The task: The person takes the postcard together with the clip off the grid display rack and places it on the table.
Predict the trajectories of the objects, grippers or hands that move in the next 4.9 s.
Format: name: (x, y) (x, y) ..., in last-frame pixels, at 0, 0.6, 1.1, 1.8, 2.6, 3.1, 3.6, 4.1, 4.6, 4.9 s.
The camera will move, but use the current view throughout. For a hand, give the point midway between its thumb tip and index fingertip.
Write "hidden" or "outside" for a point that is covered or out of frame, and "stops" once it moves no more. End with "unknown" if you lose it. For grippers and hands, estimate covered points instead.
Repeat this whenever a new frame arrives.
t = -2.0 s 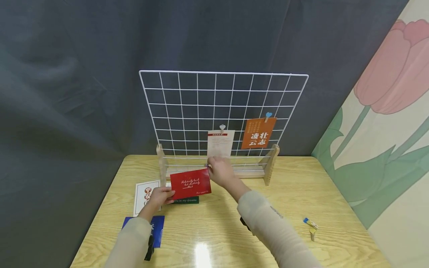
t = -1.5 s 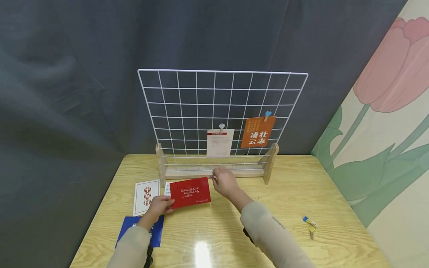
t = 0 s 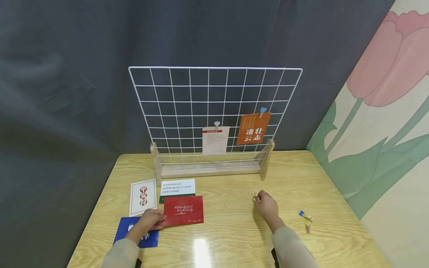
red postcard with white script: (184, 211) (184, 217) stops
wooden clip with purple heart: (255, 197) (277, 207) (293, 213) (300, 217) (302, 220) stops
left hand: (171, 218) (172, 225) (171, 226) (168, 226) (161, 211) (161, 189) (173, 169) (183, 157) (194, 146) (201, 142)
right hand: (262, 199) (284, 209) (302, 218) (311, 222) (318, 204) (317, 183) (317, 162) (316, 149) (312, 134) (310, 125)

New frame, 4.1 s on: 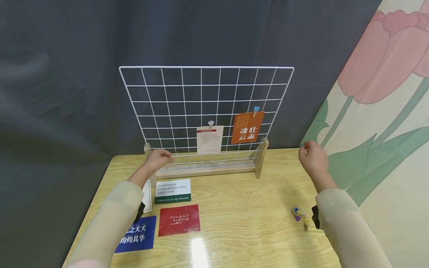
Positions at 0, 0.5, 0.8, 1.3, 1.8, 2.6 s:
left hand: (178, 157) (188, 146) (195, 142) (211, 136) (223, 133) (237, 132)
right hand: (309, 146) (305, 132) (302, 123) (291, 116) (282, 110) (265, 107)

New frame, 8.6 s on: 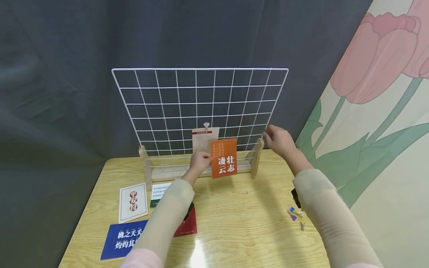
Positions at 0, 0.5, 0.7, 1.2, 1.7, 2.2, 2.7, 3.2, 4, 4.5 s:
orange postcard with Chinese characters: (224, 158) (217, 164) (215, 168) (213, 176) (209, 186) (209, 191) (206, 193) stops
wooden clip with light blue heart: hidden (268, 147) (269, 154) (274, 168) (277, 181) (284, 192) (294, 204) (302, 211) (306, 214) (304, 218)
left hand: (219, 157) (212, 164) (211, 168) (208, 177) (204, 186) (203, 190) (199, 193) stops
right hand: (270, 134) (273, 146) (275, 153) (280, 168) (283, 179) (289, 192) (299, 204) (308, 211) (311, 214) (312, 222)

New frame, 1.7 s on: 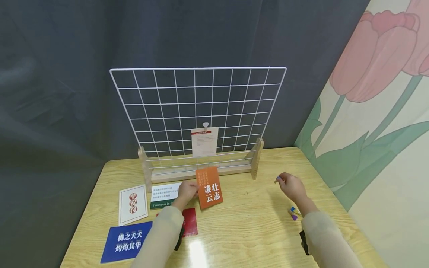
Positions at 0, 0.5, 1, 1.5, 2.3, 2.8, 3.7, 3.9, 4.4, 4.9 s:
orange postcard with Chinese characters: (209, 187) (209, 191) (206, 194) (204, 196) (206, 195) stops
wooden clip with light blue heart: (277, 180) (284, 191) (295, 204) (303, 211) (306, 214) (305, 217) hidden hidden (307, 221) hidden
left hand: (204, 187) (203, 191) (199, 193) (197, 194) (198, 195) (199, 193) (194, 191) (192, 186) (189, 176) (188, 164)
right hand: (283, 179) (289, 191) (299, 204) (309, 211) (312, 213) (313, 221) (315, 215) (314, 210) (312, 196) (295, 170)

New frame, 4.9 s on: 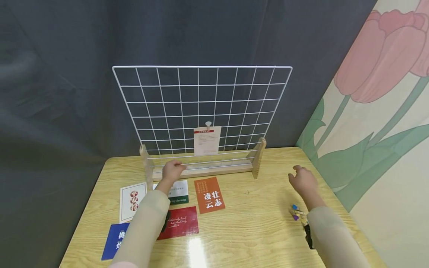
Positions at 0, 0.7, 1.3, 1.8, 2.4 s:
left hand: (190, 163) (191, 153) (198, 145) (200, 144) unknown
right hand: (298, 171) (278, 146) (258, 131) (238, 124) unknown

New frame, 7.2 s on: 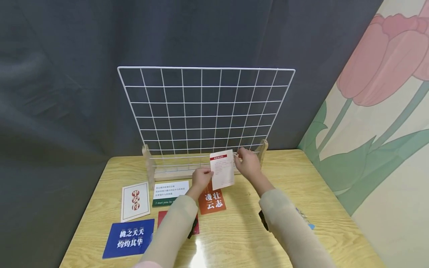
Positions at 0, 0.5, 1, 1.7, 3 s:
white postcard with red header: (222, 169) (225, 176) (230, 185) (231, 194) (236, 203)
wooden clip with white heart: (236, 154) (248, 170) (258, 187) (272, 206) (291, 224)
left hand: (219, 171) (221, 178) (227, 188) (228, 196) (234, 201)
right hand: (242, 155) (253, 171) (263, 188) (277, 207) (300, 230)

